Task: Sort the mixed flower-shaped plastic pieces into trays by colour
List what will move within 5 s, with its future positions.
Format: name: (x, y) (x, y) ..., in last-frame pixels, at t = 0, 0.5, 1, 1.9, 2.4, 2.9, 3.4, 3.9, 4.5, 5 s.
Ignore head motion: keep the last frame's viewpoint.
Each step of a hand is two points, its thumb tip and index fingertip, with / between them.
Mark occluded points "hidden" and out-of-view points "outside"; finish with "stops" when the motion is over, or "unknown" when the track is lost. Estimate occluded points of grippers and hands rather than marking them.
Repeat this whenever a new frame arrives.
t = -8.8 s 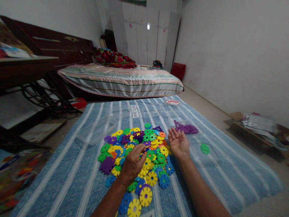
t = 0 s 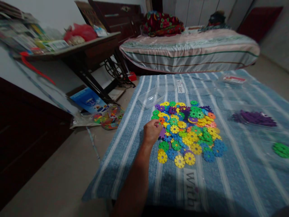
purple toothed gear piece: (162, 133) (169, 134) (214, 110) (277, 120) stops
purple flower piece: hidden hidden hidden hidden hidden hidden (173, 133) (173, 133) (174, 136) (182, 132)
left hand: (162, 126)/(161, 124) (170, 127)/(167, 123) (165, 123)/(164, 121) (157, 122)/(156, 125) (162, 126)/(161, 124) (165, 128)/(163, 123) (167, 129)/(165, 124) (170, 129)/(166, 123) (173, 129)/(171, 125) (171, 127)/(169, 124)

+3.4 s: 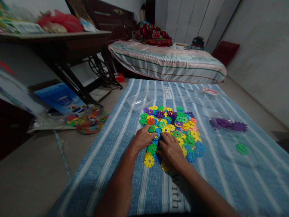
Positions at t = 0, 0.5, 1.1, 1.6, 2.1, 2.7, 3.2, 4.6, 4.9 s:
purple flower piece: (161, 137) (161, 137) (162, 140) (170, 136) (222, 116) hidden hidden hidden hidden
left hand: (155, 134)/(153, 128) (158, 133)/(155, 128) (162, 133)/(160, 129) (160, 131)/(158, 129) (160, 131)/(157, 129) (159, 128)/(155, 127) (158, 128)/(156, 126) (161, 132)/(163, 131) (162, 132)/(163, 131)
right hand: (158, 151)/(159, 143) (160, 147)/(160, 145) (165, 147)/(162, 148) (173, 140)/(172, 143) (219, 117)/(214, 121) (169, 137)/(168, 133) (169, 149)/(166, 147) (165, 143)/(164, 136) (164, 148)/(162, 143)

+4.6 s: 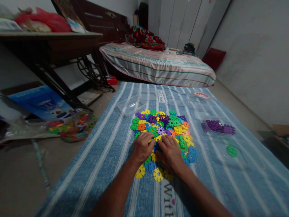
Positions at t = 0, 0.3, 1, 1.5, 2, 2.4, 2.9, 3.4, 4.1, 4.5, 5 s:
purple flower piece: (161, 131) (161, 131) (161, 134) (162, 132) (188, 123) (208, 128) hidden hidden hidden hidden hidden
left hand: (154, 139)/(156, 137) (155, 139)/(155, 138) (154, 139)/(156, 138) (154, 139)/(155, 138) (153, 138)/(154, 136) (153, 138)/(154, 136) (153, 138)/(155, 137) (153, 139)/(155, 137) (152, 138)/(154, 136) (154, 138)/(155, 137) (160, 132)/(159, 126)
right hand: (158, 151)/(157, 143) (157, 156)/(155, 151) (164, 137)/(161, 135) (166, 135)/(164, 138) (193, 123)/(191, 126) (192, 125)/(190, 127) (168, 137)/(169, 136) (173, 131)/(173, 137) (192, 123)/(190, 126) (182, 124)/(180, 126) (184, 121)/(181, 126)

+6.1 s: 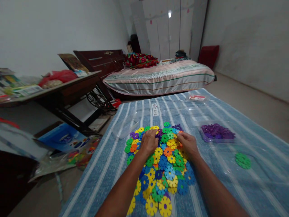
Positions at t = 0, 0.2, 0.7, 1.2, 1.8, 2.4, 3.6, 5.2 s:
purple toothed gear piece: (158, 137) (159, 137) (153, 141) (198, 122) (217, 131) stops
left hand: (156, 139)/(159, 132) (155, 140)/(159, 135) (152, 140)/(151, 141) (194, 124)/(191, 120) (166, 121)/(167, 121) (173, 125)/(174, 123) (192, 118)/(191, 119) (185, 130)/(186, 130)

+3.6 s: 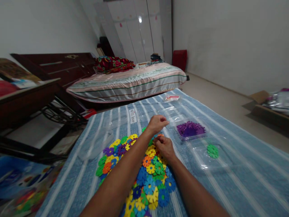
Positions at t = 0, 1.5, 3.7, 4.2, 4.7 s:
left hand: (169, 122)/(168, 123) (163, 136)/(165, 136) (161, 127)/(161, 129) (128, 143)/(129, 143) (136, 145)/(132, 143)

